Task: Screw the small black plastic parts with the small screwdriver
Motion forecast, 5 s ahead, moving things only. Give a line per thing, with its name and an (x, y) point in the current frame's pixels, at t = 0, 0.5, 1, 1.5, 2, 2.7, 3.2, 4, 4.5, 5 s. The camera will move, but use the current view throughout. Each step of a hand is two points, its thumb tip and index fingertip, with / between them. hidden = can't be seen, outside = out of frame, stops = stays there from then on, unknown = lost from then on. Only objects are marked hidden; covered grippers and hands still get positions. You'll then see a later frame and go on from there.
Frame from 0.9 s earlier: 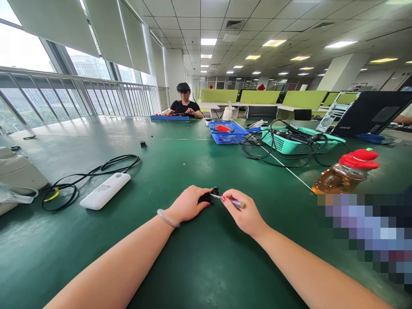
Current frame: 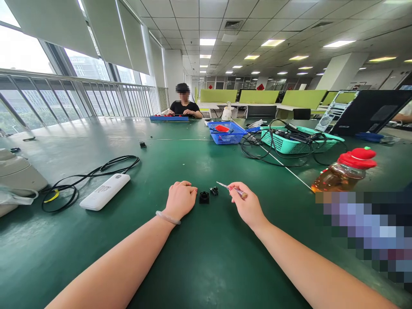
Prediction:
small screwdriver: (233, 190) (234, 195) (235, 201) (236, 199) (235, 201) (232, 202) stops
black plastic housing block: (204, 197) (200, 195) (205, 200) (208, 205) (192, 217) (76, 223) (79, 224) (85, 222) stops
small black and metal insert: (214, 191) (213, 199) (211, 204) hidden hidden hidden hidden hidden hidden hidden
flat black plastic cover: hidden hidden hidden hidden hidden hidden (60, 239) (55, 237) (48, 237) (62, 230)
left hand: (196, 189)/(198, 192) (203, 198)/(208, 190) (218, 213)/(216, 197) (215, 210)/(213, 203) (195, 224)/(196, 217) (74, 219)/(82, 210) (61, 220)/(73, 213) (57, 237)/(65, 225) (56, 233)/(50, 225) (63, 231)/(65, 220)
right hand: (230, 187)/(228, 190) (235, 185)/(234, 197) (237, 188)/(235, 203) (238, 188)/(235, 201) (236, 192)/(233, 202) stops

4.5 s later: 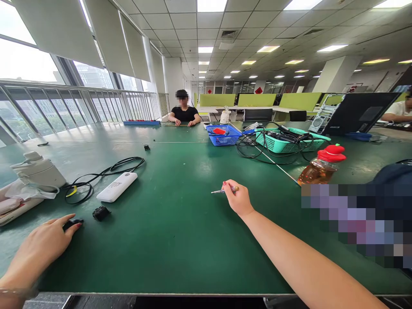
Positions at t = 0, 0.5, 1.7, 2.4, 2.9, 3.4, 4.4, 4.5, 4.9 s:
small screwdriver: (225, 191) (225, 190) (224, 190) (223, 191) (226, 190) (217, 200) (211, 212) (212, 212) (213, 209)
black plastic housing block: (101, 213) (101, 213) hidden (160, 202) (204, 190) stops
flat black plastic cover: (73, 224) (84, 218) hidden hidden hidden hidden hidden hidden hidden
left hand: (80, 220)/(73, 214) (85, 218)/(85, 210) unknown
right hand: (225, 182)/(224, 193) (224, 183)/(224, 193) (224, 183)/(224, 193) (223, 184)/(222, 192) (225, 185)/(222, 191) (213, 198)/(211, 202) (207, 213)/(209, 214) stops

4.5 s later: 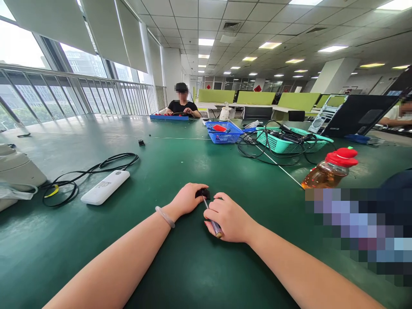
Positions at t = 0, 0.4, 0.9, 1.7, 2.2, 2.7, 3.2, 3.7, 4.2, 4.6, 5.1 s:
small screwdriver: (212, 219) (214, 216) (215, 217) (216, 215) (215, 215) (217, 213) (216, 213) (218, 213) (216, 213) (213, 215) (216, 204)
right hand: (208, 220)/(209, 221) (207, 219)/(212, 220) (208, 216)/(212, 218) (209, 213)/(212, 217) (208, 213)/(211, 217) (210, 211)/(213, 215) (209, 211)/(211, 215) (211, 209)/(212, 213) (209, 211)/(212, 215) (207, 213)/(210, 216) (211, 206)/(212, 209)

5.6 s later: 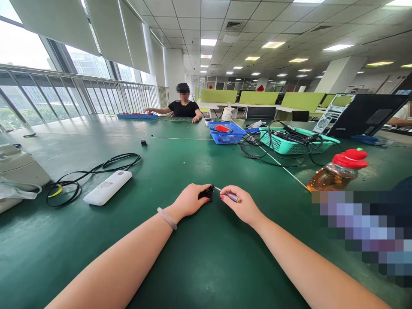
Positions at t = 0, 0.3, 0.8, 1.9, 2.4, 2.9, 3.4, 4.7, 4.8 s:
small screwdriver: (229, 195) (231, 190) (228, 197) (230, 203) (224, 208) (229, 201) (237, 191) stops
left hand: (209, 199)/(212, 185) (210, 200)/(213, 188) (211, 205)/(217, 192) (211, 206)/(216, 191) (213, 206)/(218, 192) (213, 202)/(218, 193) (198, 188)/(202, 183) (215, 206)/(218, 196) (216, 206)/(217, 199)
right hand: (221, 196)/(221, 196) (226, 190)/(224, 191) (222, 193)/(222, 200) (224, 199)/(225, 209) (217, 208)/(218, 214) (222, 197)/(223, 205) (232, 188)/(230, 193) (234, 186)/(232, 197) (237, 185)/(234, 196)

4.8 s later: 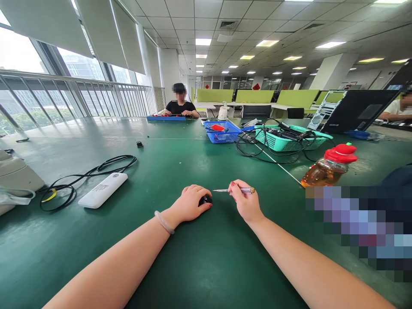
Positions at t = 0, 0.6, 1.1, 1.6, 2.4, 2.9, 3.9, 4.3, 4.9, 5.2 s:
small screwdriver: (234, 191) (217, 194) stops
black plastic housing block: (205, 200) (208, 199) (154, 221) (76, 234) (79, 231) (83, 230) stops
left hand: (211, 204)/(213, 197) (214, 204)/(212, 198) (157, 224)/(162, 217) (82, 213)/(88, 203) (74, 225)/(76, 217) (82, 222)/(81, 219) (73, 225)/(85, 212) (73, 216)/(80, 211) (88, 214)/(83, 219) (88, 211)/(81, 216)
right hand: (232, 182)/(229, 193) (213, 196)/(211, 198) (215, 193)/(213, 196) stops

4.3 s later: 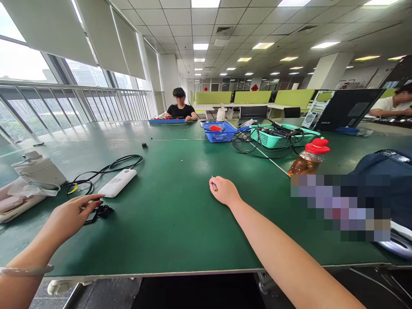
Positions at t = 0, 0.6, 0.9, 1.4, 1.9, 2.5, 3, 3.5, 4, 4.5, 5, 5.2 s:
small screwdriver: (214, 185) (214, 185) (214, 184) (214, 183) (214, 183) (215, 183) (214, 185) (215, 184) (214, 184) (215, 185) (205, 203) (206, 201)
black plastic housing block: (105, 211) (105, 211) (105, 211) (106, 211) (102, 213) (102, 213) (105, 210) (106, 215) (182, 191) (202, 183) stops
flat black plastic cover: (91, 219) (92, 218) (93, 218) (94, 217) (87, 216) (70, 230) hidden hidden hidden hidden hidden hidden
left hand: (99, 200)/(101, 198) (110, 199)/(105, 205) (110, 196)/(103, 202) (100, 208)/(108, 202) (95, 213)/(95, 200) (76, 222)/(68, 220) (104, 209)/(112, 197) (106, 215)/(114, 205) (182, 193)/(188, 188) (202, 188)/(205, 175) (200, 188)/(204, 179) (200, 188)/(204, 179)
right hand: (213, 184)/(212, 188) (213, 184)/(212, 188) (213, 184)/(212, 188) (213, 184)/(212, 187) (214, 184)/(212, 188) (214, 184)/(212, 188) (214, 184)/(212, 188) (214, 184)/(212, 187) (213, 184)/(212, 187) (210, 186)/(210, 187) (199, 202)/(205, 205) (200, 201)/(205, 203)

